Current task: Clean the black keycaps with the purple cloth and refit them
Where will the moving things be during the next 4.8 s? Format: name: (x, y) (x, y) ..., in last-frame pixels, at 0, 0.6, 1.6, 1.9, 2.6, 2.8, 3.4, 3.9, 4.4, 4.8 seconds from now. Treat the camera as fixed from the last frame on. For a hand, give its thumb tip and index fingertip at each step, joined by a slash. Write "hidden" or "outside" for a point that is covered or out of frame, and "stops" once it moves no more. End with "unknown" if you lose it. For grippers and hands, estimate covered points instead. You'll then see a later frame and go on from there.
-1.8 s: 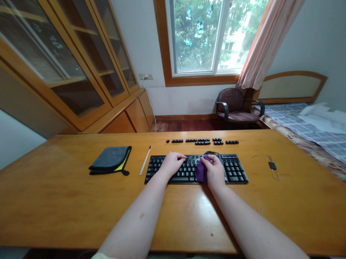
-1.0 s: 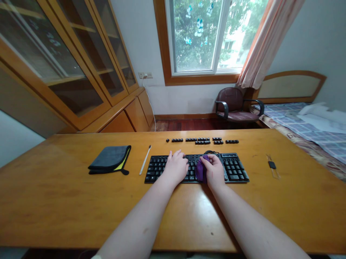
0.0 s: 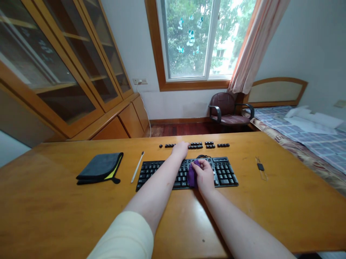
purple cloth: (192, 175) (192, 174) (192, 175) (190, 174) (186, 177) stops
black keycap: hidden hidden (189, 152) (181, 166) (183, 169) (184, 170) (183, 168) (184, 169) (183, 166) (183, 166)
left hand: (188, 148)/(190, 146) (189, 150)/(190, 151) (188, 153)/(189, 151) (180, 169)/(182, 164) (182, 170)/(181, 168) (183, 170)/(183, 168) (183, 169)/(181, 166) (185, 171)/(183, 167) (183, 170)/(183, 165) (184, 170)/(184, 163)
right hand: (193, 163)/(195, 164) (194, 162)/(196, 163) (193, 162)/(194, 162) (190, 165)/(189, 162) (185, 172)/(184, 168) (185, 171)/(185, 169) (185, 171)/(184, 166) (187, 169)/(186, 169) (187, 168)/(186, 167) (186, 168)/(185, 167)

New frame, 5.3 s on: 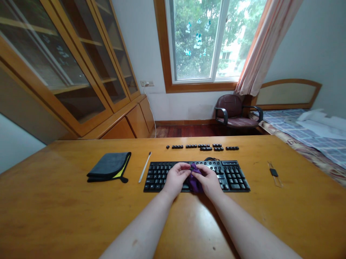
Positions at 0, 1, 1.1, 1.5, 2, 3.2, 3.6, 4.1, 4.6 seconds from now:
left hand: (191, 171)/(190, 167) (190, 172)/(191, 169) (190, 172)/(191, 169) (191, 173)/(192, 170) (190, 172)/(188, 167) (193, 174)/(190, 171) (190, 176)/(191, 175) (194, 177)/(195, 172) (193, 176)/(196, 169)
right hand: (193, 173)/(192, 168) (194, 172)/(193, 169) (193, 174)/(192, 169) (195, 172)/(194, 172) (199, 168)/(194, 167) (200, 166)/(198, 165) (193, 173)/(192, 172) (196, 169)/(194, 169) (203, 165)/(201, 164)

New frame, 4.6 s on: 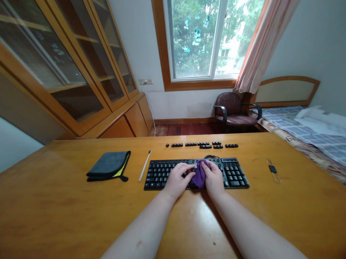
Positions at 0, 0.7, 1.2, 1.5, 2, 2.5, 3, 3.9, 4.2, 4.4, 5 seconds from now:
purple cloth: (199, 176) (204, 172) stops
black keycap: (194, 169) (187, 161) (187, 160) (189, 162) (190, 163) (190, 163) hidden hidden hidden hidden hidden
left hand: (193, 173)/(196, 167) (187, 164)/(188, 159) (188, 161)/(188, 160) (191, 164)/(191, 163) (190, 163)/(190, 163) (191, 164)/(191, 165) (191, 166)/(192, 167) (198, 177)/(197, 163) (199, 193)/(201, 165) (194, 193)/(197, 165) (203, 151)/(203, 145)
right hand: (203, 162)/(200, 161) (209, 159)/(207, 159) stops

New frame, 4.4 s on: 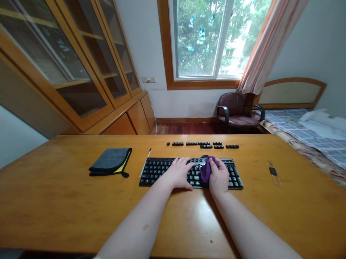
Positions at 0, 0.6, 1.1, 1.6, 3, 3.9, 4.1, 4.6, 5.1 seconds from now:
purple cloth: (206, 171) (204, 171) (205, 170) (203, 171) (195, 176) stops
black keycap: (202, 147) (203, 147) (204, 146) (194, 155) (191, 169) stops
left hand: (193, 191)/(197, 165) (203, 151)/(204, 145) (203, 150)/(203, 149) (196, 155)/(195, 152) (191, 171)/(191, 168) (190, 170)/(192, 167) (191, 171)/(192, 167) (193, 172)/(191, 167) (192, 171)/(191, 164)
right hand: (211, 160)/(209, 158) (210, 160)/(208, 159) (210, 160)/(207, 159) (207, 160)/(205, 158) (195, 169)/(193, 168) (193, 170)/(192, 168) (194, 170)/(193, 169) stops

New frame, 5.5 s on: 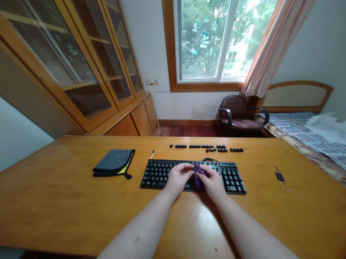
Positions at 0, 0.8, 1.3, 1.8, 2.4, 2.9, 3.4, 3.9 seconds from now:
right hand: (197, 172)/(195, 167) (199, 170)/(197, 170) (198, 172)/(196, 170) (200, 170)/(198, 170) (203, 168)/(198, 167) (195, 174)/(195, 169) (196, 173)/(195, 173) (201, 169)/(197, 170)

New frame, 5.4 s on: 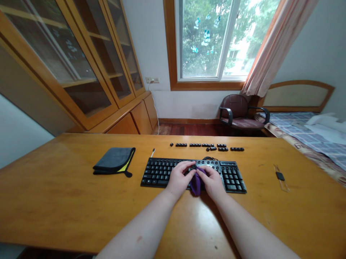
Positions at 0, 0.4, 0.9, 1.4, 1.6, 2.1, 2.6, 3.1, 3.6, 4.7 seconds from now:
purple cloth: (196, 182) (200, 179) (204, 176) (203, 176) (203, 176) (203, 177) (203, 177) (203, 176) stops
black keycap: (194, 167) (194, 166) (192, 158) (192, 164) (192, 164) (192, 166) hidden hidden hidden hidden
left hand: (193, 170)/(195, 163) (192, 170)/(194, 163) (190, 161)/(194, 157) (191, 166)/(195, 163) (191, 165)/(194, 163) (191, 166)/(193, 167) (189, 169)/(194, 167) (181, 162)/(188, 159) (196, 152)/(198, 150) (195, 156)/(195, 153)
right hand: (198, 170)/(196, 171) (203, 167)/(201, 167) (209, 164)/(207, 164) (208, 164)/(206, 164) (208, 164)/(206, 164) (207, 164)/(206, 164) (207, 165)/(205, 165) (208, 163)/(206, 164) (211, 163)/(208, 163) (211, 163)/(208, 163)

